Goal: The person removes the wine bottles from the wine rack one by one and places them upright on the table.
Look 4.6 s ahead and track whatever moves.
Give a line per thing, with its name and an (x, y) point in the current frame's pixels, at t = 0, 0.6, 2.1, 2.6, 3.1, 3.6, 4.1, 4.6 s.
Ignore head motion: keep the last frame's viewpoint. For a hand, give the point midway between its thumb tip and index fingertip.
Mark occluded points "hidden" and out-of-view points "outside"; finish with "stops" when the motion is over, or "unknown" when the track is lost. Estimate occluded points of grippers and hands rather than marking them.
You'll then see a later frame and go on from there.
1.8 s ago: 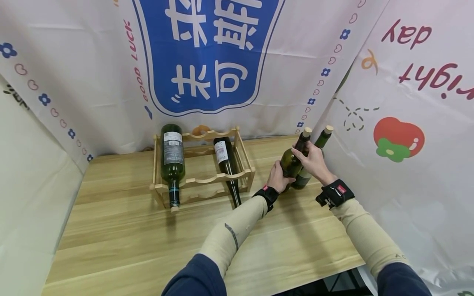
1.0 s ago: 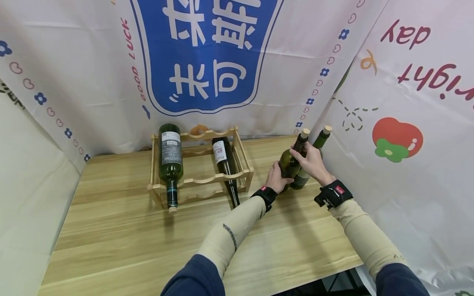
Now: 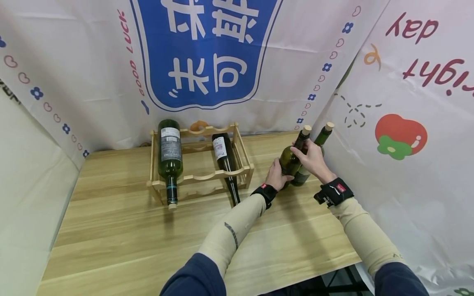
left hand: (281, 166) (281, 167) (261, 164) (240, 160) (204, 155) (168, 159) (154, 164) (153, 179)
right hand: (287, 145) (289, 145) (271, 160) (247, 160) (234, 162) (229, 164) (230, 165) (223, 164)

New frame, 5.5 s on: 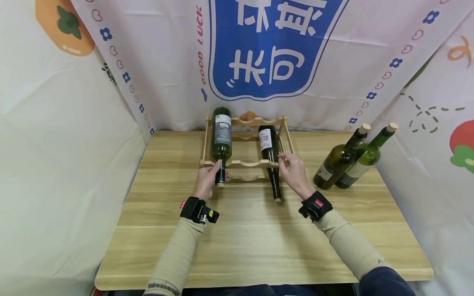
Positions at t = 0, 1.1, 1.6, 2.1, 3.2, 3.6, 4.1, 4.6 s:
green wine bottle with grey label and black neck foil: (221, 141) (222, 141) (218, 139) (224, 138) (242, 142) (249, 141) (258, 141) (266, 140)
left hand: (216, 163) (218, 163) (216, 162) (220, 165) (237, 168) (245, 168) (254, 169) (262, 169)
right hand: (272, 158) (260, 150) (242, 141) (228, 136) (239, 138) (245, 138) (254, 137) (262, 137)

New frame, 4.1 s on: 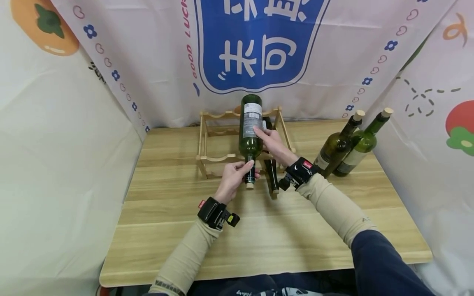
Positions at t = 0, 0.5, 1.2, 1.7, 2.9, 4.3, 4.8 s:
green wine bottle with grey label and black neck foil: (251, 134) (259, 133) (271, 133) (279, 133) (294, 134) (300, 136) (303, 136)
left hand: (248, 162) (256, 162) (269, 162) (275, 163) (290, 164) (294, 166) (296, 164)
right hand: (247, 130) (256, 130) (268, 129) (277, 128) (293, 129) (299, 131) (302, 132)

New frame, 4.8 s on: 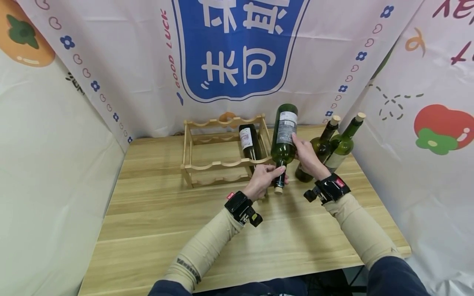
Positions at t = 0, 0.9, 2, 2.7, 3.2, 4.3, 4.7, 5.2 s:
green wine bottle with grey label and black neck foil: (284, 141) (289, 137) (296, 143) (301, 145) (303, 149) (324, 157) (335, 159) (343, 160)
left hand: (279, 169) (280, 162) (280, 153) (290, 155) (291, 162) (310, 170) (320, 171) (327, 171)
right hand: (284, 137) (277, 152) (285, 141) (295, 131) (302, 131) (324, 136) (336, 141) (343, 141)

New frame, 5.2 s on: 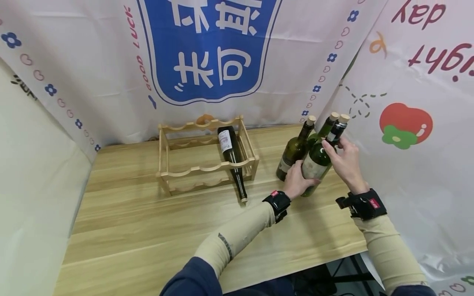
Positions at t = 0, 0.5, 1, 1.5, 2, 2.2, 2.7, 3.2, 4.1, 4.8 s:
left hand: (305, 170) (309, 170) (308, 171) (308, 173) (308, 174) (308, 175) (307, 175) (295, 182) (233, 180) (237, 180)
right hand: (319, 140) (321, 144) (320, 147) (320, 149) (321, 151) (321, 150) (322, 150) (324, 164) (247, 162) (249, 166)

